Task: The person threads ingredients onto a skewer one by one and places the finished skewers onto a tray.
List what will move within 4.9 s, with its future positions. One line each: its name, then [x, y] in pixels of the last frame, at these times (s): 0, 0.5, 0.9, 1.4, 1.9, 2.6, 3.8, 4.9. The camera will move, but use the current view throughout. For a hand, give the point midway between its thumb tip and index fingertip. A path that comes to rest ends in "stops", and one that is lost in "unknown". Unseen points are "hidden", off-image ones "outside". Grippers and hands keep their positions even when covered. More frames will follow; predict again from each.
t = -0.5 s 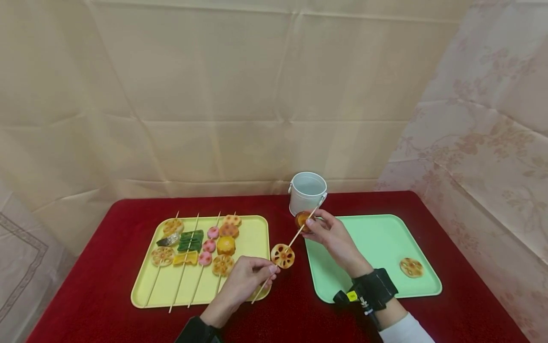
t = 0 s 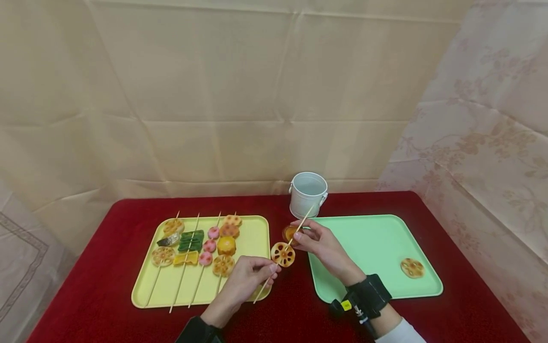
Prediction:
wooden skewer with lotus root slice: [283, 253] [283, 253] [281, 251] [278, 249] [274, 248] stops
round brown mushroom piece: [292, 234] [292, 235] [289, 233] [286, 230] [282, 229] stops
lotus root slice: [413, 268] [413, 268] [413, 268] [413, 268] [413, 268] [411, 269] [381, 247] [315, 208]
left hand: [280, 268] [280, 268] [277, 267] [274, 264] [271, 263] stops
right hand: [293, 229] [295, 228] [316, 224] [345, 227] [387, 238] [406, 261] [375, 242] [319, 201]

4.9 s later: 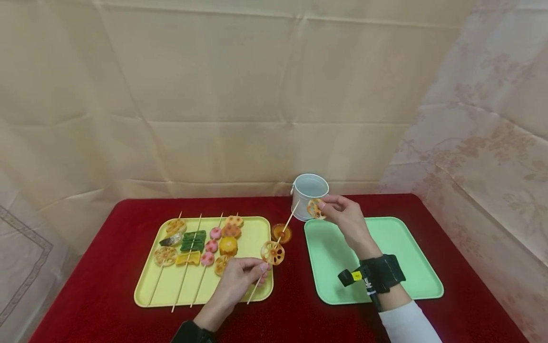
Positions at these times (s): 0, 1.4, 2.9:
lotus root slice: [317, 209] [307, 198] [289, 221]
right hand: [320, 202] [311, 193] [291, 216]

